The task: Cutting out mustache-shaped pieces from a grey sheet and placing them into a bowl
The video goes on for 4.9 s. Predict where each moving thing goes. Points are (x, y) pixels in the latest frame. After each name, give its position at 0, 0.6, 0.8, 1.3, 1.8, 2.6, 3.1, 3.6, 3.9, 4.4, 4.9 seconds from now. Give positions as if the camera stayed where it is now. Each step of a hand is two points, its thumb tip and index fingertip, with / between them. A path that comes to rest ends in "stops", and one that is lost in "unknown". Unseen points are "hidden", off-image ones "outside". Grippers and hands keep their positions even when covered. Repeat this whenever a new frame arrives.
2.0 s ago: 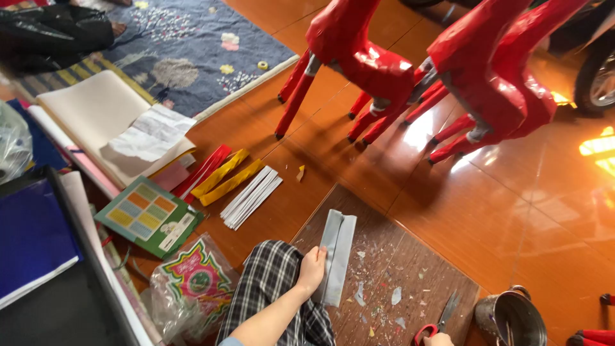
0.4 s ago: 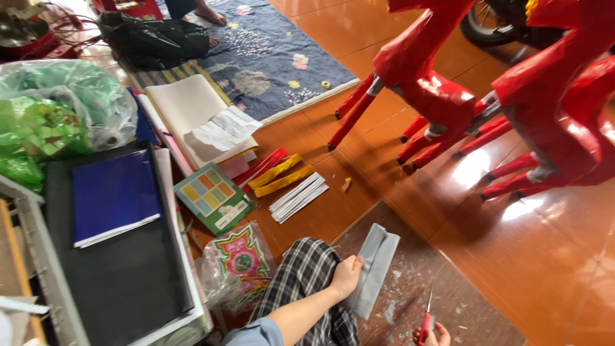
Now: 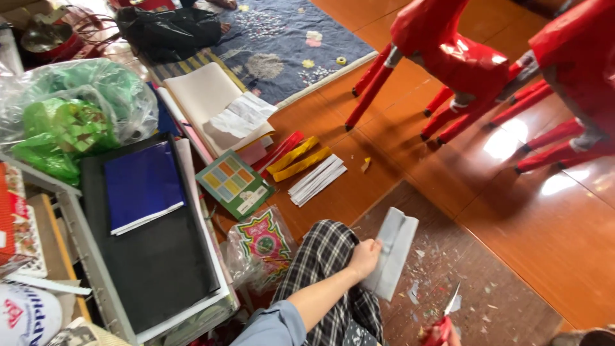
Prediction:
red-handled scissors: (444, 319) (390, 333) (392, 319) (396, 321) (397, 318) (395, 311) (413, 283) (405, 278) (420, 271) (416, 274) (426, 281)
folded grey sheet: (392, 253) (408, 209) (412, 226) (415, 236) (415, 237) (412, 258) (405, 255) (409, 257) (412, 264) (413, 268) (405, 239)
left hand: (379, 239)/(375, 252) (393, 204)/(385, 220) (398, 217)/(387, 233) (401, 227)/(393, 243) (402, 229)/(396, 244) (401, 246)/(391, 261) (397, 244)/(389, 255) (397, 250)/(391, 263) (403, 257)/(398, 271) (407, 263)/(400, 276) (407, 241)/(408, 253)
right hand: (437, 320)/(434, 319) (379, 336)/(375, 322) (377, 323)/(377, 316) (383, 316)/(378, 324) (383, 315)/(382, 328) (381, 301)/(377, 311) (406, 283)/(392, 287) (395, 274)/(386, 284) (407, 266)/(399, 275) (405, 270)/(398, 281) (394, 284)/(407, 280)

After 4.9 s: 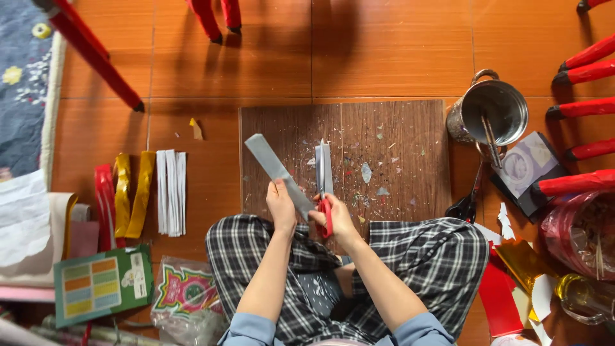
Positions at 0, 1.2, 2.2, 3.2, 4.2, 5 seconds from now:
red-handled scissors: (323, 192) (363, 232) (405, 179) (402, 183) stops
folded grey sheet: (279, 176) (270, 238) (247, 217) (247, 216) (221, 226) (302, 198)
folded grey paper strip: (326, 168) (331, 186) (331, 186) (331, 186) (331, 186) (349, 159)
bowl lined with pink plastic bag: (584, 235) (584, 235) (584, 235) outside (268, 160) (312, 191)
left hand: (281, 176)/(291, 185) (309, 221)/(306, 222) (278, 208)/(284, 208) (278, 206)/(284, 204) (249, 212)/(245, 205) (305, 222)/(310, 223)
right hand: (305, 216)/(313, 201) (334, 237)/(349, 215) (398, 186)/(406, 187) (580, 245)/(576, 248) (300, 195)/(299, 195) (368, 189)/(367, 177)

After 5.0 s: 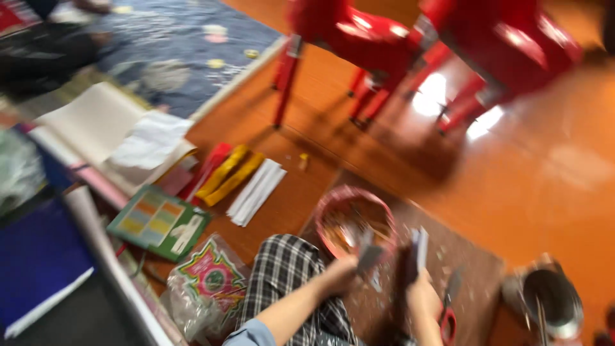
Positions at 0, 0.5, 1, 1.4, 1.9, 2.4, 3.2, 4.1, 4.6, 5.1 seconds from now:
red-handled scissors: (448, 308) (447, 302) (446, 298) (448, 295) (459, 314) (381, 297) (395, 297) (380, 294) (375, 293) (373, 294)
folded grey sheet: (369, 258) (352, 267) (320, 236) (212, 185) (256, 208) (331, 254) (335, 249) (353, 225) (369, 218) (383, 224)
folded grey paper strip: (418, 254) (418, 268) stops
left hand: (359, 279)/(365, 282) (361, 300)/(364, 295) (349, 253)/(353, 247) (244, 189)/(247, 184) (291, 212)/(293, 205) (378, 268)/(371, 267) (384, 273)/(375, 277) (379, 273)/(371, 259) (376, 269)/(369, 243) (379, 274)/(374, 239)

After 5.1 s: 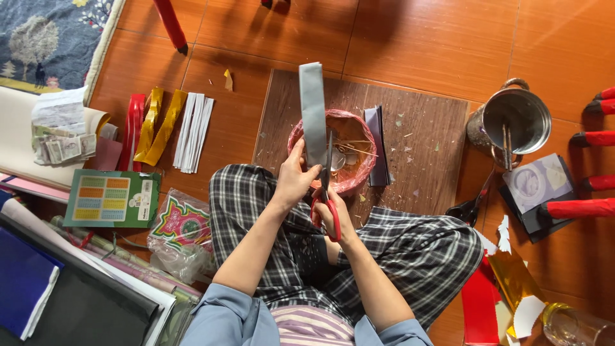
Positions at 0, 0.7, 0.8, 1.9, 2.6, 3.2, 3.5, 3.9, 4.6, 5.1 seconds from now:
red-handled scissors: (325, 188) (322, 198) (321, 196) (327, 186) (330, 184) (327, 189) (328, 185) (335, 189) (333, 176) (331, 180)
folded grey sheet: (313, 115) (316, 122) (320, 130) (314, 141) (330, 139) (331, 150) (330, 148) (325, 160) (330, 161) (302, 139)
left hand: (325, 167)/(311, 134) (320, 178)/(313, 135) (320, 181)/(313, 137) (328, 155)/(324, 158) (331, 161)/(330, 146) (325, 169)/(326, 148) (323, 166)/(323, 148) (333, 163)/(327, 163) (333, 158)/(330, 162) (307, 136)/(304, 138)
right hand: (315, 206)/(311, 197) (314, 210)/(309, 204) (313, 208)/(309, 201) (314, 193)/(308, 199) (317, 197)/(317, 198) (319, 200)/(316, 197) (321, 197)/(318, 194) (322, 198)/(321, 197) (321, 184)/(318, 197) (319, 195)/(312, 189)

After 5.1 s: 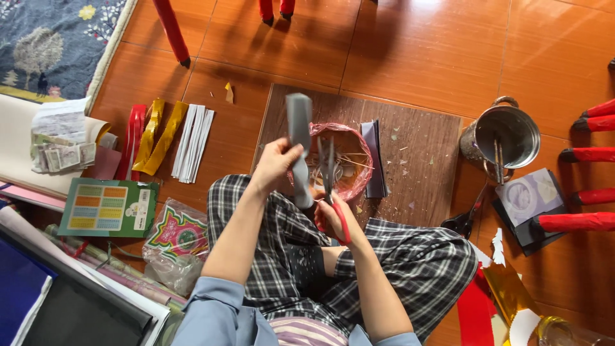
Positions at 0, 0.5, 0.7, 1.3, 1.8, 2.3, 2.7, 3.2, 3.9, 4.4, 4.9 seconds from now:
red-handled scissors: (328, 190) (323, 198) (322, 197) (322, 196) (322, 198) (320, 202) (318, 207) (319, 205) (329, 187) (331, 193) (332, 187)
folded grey sheet: (300, 150) (316, 181) (315, 182) (322, 192) (319, 193) (310, 198) (301, 210) (300, 213) (316, 205) (290, 180) (316, 178)
left hand: (305, 147)/(302, 149) (320, 187)/(319, 185) (316, 180)/(315, 183) (324, 169)/(319, 172) (322, 166)/(319, 171) (319, 172)/(317, 173) (313, 188)/(312, 187) (316, 192)/(314, 189) (326, 168)/(322, 165) (322, 172)/(324, 171) (330, 167)/(333, 164)
right hand: (316, 205)/(310, 199) (315, 212)/(311, 210) (314, 214)/(311, 212) (303, 206)/(297, 218) (314, 203)/(311, 210) (306, 217)/(303, 210) (310, 219)/(307, 218) (313, 218)/(309, 217) (320, 203)/(319, 186) (321, 206)/(319, 199) (320, 194)/(324, 199)

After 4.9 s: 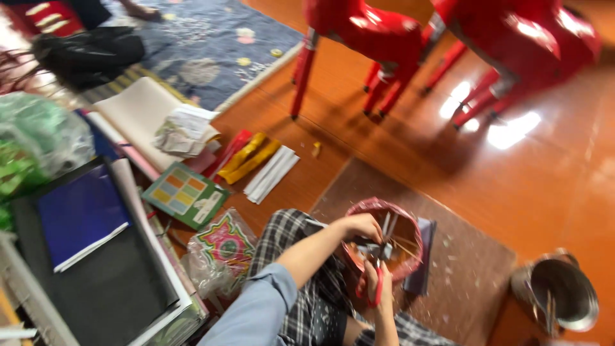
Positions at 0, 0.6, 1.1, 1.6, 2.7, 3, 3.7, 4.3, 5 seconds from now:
red-handled scissors: (379, 259) (369, 256) (399, 267) (417, 271) (397, 267) (405, 267) (394, 266) (402, 269) (392, 264)
folded grey sheet: (363, 247) (356, 238) (362, 245) (369, 255) (372, 273) (375, 275) (378, 261) (372, 271) (370, 281)
left hand: (380, 242)/(383, 241) (343, 194)/(350, 194) (333, 223)/(333, 216) (332, 242)/(334, 239) (368, 286)/(370, 283) (364, 285)/(366, 286) (374, 263)/(364, 266) (372, 270)/(366, 273) (370, 274)/(364, 278)
right hand: (366, 261)/(367, 268) (359, 263)/(353, 255) (377, 263)/(394, 254) (393, 265)/(409, 260) (373, 274)/(386, 259) (382, 272)/(395, 259) (371, 270)/(385, 261) (381, 270)/(391, 261) (372, 270)/(378, 260)

